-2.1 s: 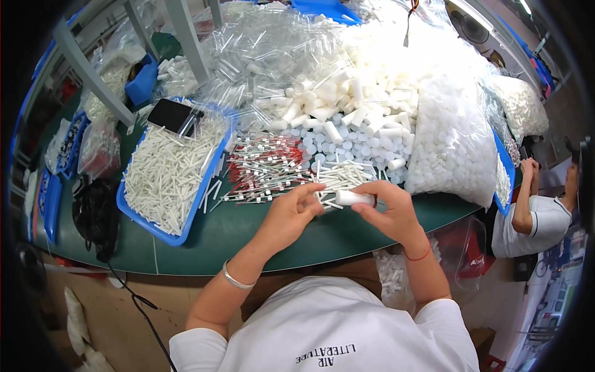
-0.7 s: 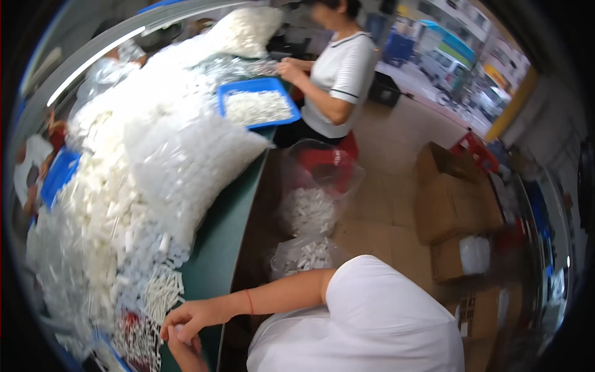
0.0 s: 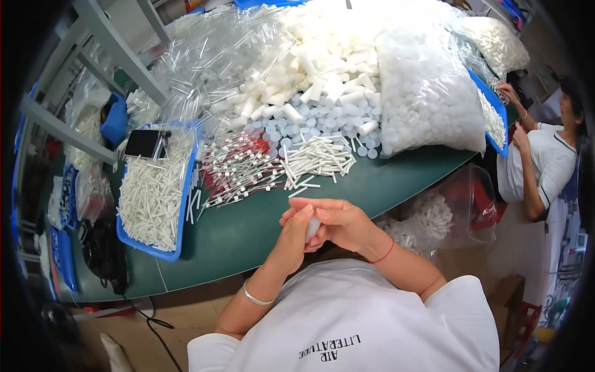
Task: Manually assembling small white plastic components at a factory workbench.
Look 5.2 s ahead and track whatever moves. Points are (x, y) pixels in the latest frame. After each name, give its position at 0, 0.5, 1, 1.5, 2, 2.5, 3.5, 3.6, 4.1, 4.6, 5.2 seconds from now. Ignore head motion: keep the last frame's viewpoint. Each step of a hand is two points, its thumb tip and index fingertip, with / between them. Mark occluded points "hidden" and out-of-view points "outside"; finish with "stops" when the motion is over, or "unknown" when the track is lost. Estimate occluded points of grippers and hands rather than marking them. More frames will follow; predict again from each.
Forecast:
white cylinder assembly: (312, 227) (331, 231) (392, 247) hidden hidden hidden hidden hidden hidden hidden hidden
thin wire with red lead: hidden hidden hidden hidden hidden hidden (275, 187) (278, 190) (294, 189) hidden hidden
left hand: (307, 203)/(316, 230) (320, 202)/(337, 229) (358, 239)/(364, 240) (305, 196)/(305, 194) (309, 204)/(310, 194) (277, 196)/(275, 192) (268, 192)/(267, 186) (273, 196)/(271, 188) (293, 196)/(291, 190) (309, 179)/(309, 175) (300, 135)/(298, 124)
right hand: (317, 209)/(291, 205) (328, 255)/(328, 205) (385, 261)/(397, 231) (400, 240)/(402, 227) (263, 161)/(256, 157) (267, 162)/(261, 158) (286, 184)/(282, 181) (290, 187)/(283, 184) (307, 192)/(283, 176) (321, 178)/(305, 148) (339, 145)/(340, 140)

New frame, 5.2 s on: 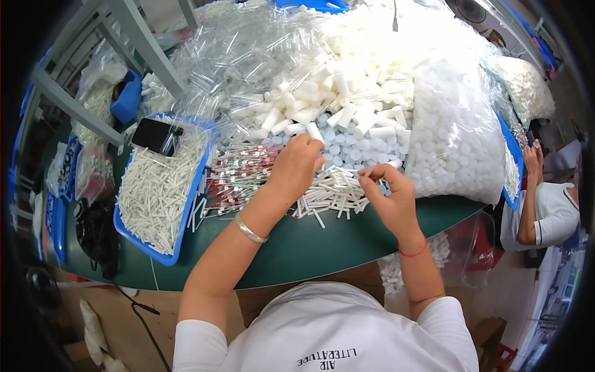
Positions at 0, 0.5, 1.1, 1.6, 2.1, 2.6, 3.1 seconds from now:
thin wire with red lead: hidden (342, 165) (334, 179) (335, 185) (332, 188) (345, 173) hidden
thin white sleeve: hidden (364, 164) (359, 179) (363, 182) (352, 184) (364, 171) hidden
translucent round cap: hidden (308, 158) (309, 175) (313, 185) (323, 188) (338, 172) (372, 162)
left hand: (320, 159)/(321, 148) (309, 160)/(310, 151) (303, 176)/(312, 164) (306, 189)/(313, 174) (316, 192)/(319, 183) (336, 178)/(333, 169) (319, 143)/(310, 130)
right hand: (360, 182)/(363, 177) (353, 167)/(347, 159) (342, 185)/(339, 173) (344, 189)/(340, 178) (334, 192)/(331, 185) (348, 174)/(344, 169) (373, 157)/(368, 156)

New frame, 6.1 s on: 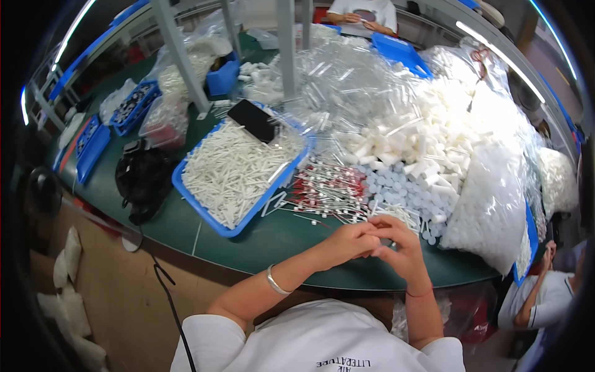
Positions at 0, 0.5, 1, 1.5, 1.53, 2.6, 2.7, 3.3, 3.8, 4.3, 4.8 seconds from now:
white foam cylinder: hidden (372, 246) (367, 256) (378, 280) (381, 284) hidden hidden hidden hidden hidden hidden
thin wire with red lead: (312, 221) (312, 221) (312, 221) (312, 221) (312, 221) (336, 236) (341, 236) (370, 233) (392, 230) (389, 234) (382, 235)
left hand: (374, 238)/(373, 242) (368, 235)/(365, 254) (369, 235)/(367, 259) (381, 254)/(385, 277) (383, 258)/(387, 281) (327, 238)/(325, 234) (336, 243)/(335, 238) (370, 209)/(365, 203) (373, 223)/(380, 216) (370, 228)/(373, 223) (371, 237)/(374, 230)
right hand: (371, 251)/(373, 230) (371, 247)/(352, 224) (380, 242)/(356, 227) (372, 293)/(390, 260) (374, 294)/(392, 263) (356, 258)/(357, 241) (348, 254)/(349, 236) (397, 236)/(395, 231) (397, 234)/(398, 229) (398, 238)/(397, 234) (388, 242)/(389, 230)

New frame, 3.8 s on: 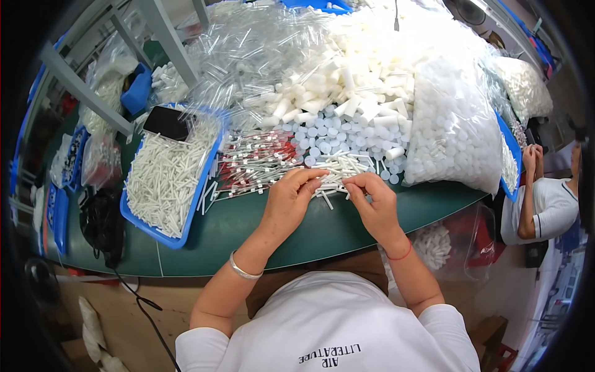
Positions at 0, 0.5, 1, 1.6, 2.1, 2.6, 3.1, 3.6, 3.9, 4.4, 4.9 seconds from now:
thin wire with red lead: (342, 183) (338, 191) (330, 193) (346, 177) (359, 163) (352, 170) (351, 179) (351, 182) (351, 180) (343, 184) (347, 152)
thin white sleeve: (321, 179) (320, 185) (326, 182) (332, 178) (382, 162) (376, 170) (373, 179) (373, 182) (372, 179) (360, 181) (375, 158)
translucent round cap: hidden hidden hidden hidden (333, 157) (328, 174) (328, 178) (326, 181) (327, 184) (334, 184) (354, 153)
left hand: (317, 183)/(324, 172) (315, 189)/(318, 183) (320, 198)/(321, 190) (333, 182)/(333, 170) (329, 159)/(330, 149) (324, 182)/(328, 164) (327, 187)/(326, 167) (319, 180)/(327, 175) (321, 184)/(326, 175) (332, 191)/(331, 180) (337, 145)/(330, 131)
right hand: (349, 187)/(348, 181) (350, 192)/(348, 187) (341, 199)/(336, 186) (343, 193)/(339, 179) (367, 166)/(366, 160) (360, 173)/(359, 166) (356, 184)/(355, 175) (355, 186)/(354, 176) (355, 185)/(354, 177) (344, 187)/(344, 179) (361, 156)/(359, 152)

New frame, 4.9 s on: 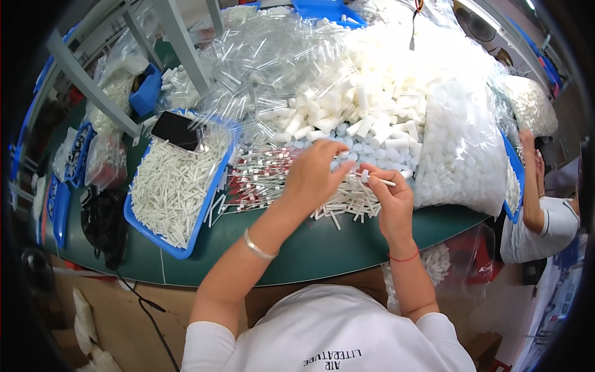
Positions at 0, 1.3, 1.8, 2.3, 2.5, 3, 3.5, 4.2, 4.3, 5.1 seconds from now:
white foam cylinder: hidden (330, 147) (326, 159) (334, 162) (337, 165) (350, 159) (343, 181) hidden hidden (328, 241)
left hand: (349, 166)/(342, 151) (328, 153)/(327, 143) (319, 157)/(320, 145) (309, 136)/(303, 122) (300, 122)/(294, 112) (294, 124)/(298, 108) (327, 182)/(328, 173) (322, 202)/(327, 217) (320, 203)/(325, 219) (327, 216)/(332, 241)
right hand: (372, 179)/(370, 175) (341, 150)/(343, 143) (347, 161)/(343, 152) (337, 175)/(337, 158) (340, 172)/(340, 157) (350, 166)/(350, 152) (346, 191)/(343, 173) (326, 224)/(322, 202) (326, 225)/(320, 202) (339, 228)/(312, 211)

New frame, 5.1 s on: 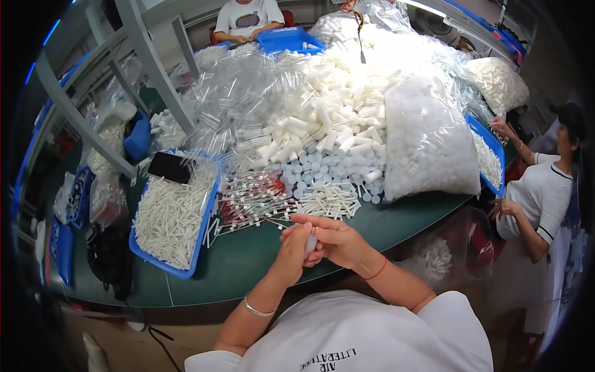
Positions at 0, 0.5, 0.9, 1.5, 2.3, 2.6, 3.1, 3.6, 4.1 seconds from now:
white foam cylinder: (311, 243) (336, 260) (394, 282) hidden hidden hidden hidden hidden hidden
thin wire with red lead: (278, 225) (278, 225) (278, 225) (280, 232) (283, 240) (296, 259) (335, 224) (323, 221) (323, 223)
thin white sleeve: hidden hidden hidden hidden hidden hidden (323, 222) (310, 223) (316, 225)
left hand: (305, 222)/(314, 243) (328, 232)/(343, 256) (322, 252)/(325, 248) (282, 235)/(277, 228) (270, 219)/(269, 213) (302, 224)/(301, 219) (318, 224)/(318, 218) (307, 227)/(311, 221) (314, 229)/(316, 225)
right hand: (316, 229)/(292, 220) (338, 277)/(337, 240) (386, 294)/(397, 272) (321, 246)/(320, 240) (300, 244)/(294, 234) (314, 258)/(309, 252) (343, 233)/(342, 229) (332, 227)/(332, 223) (335, 227)/(334, 223)

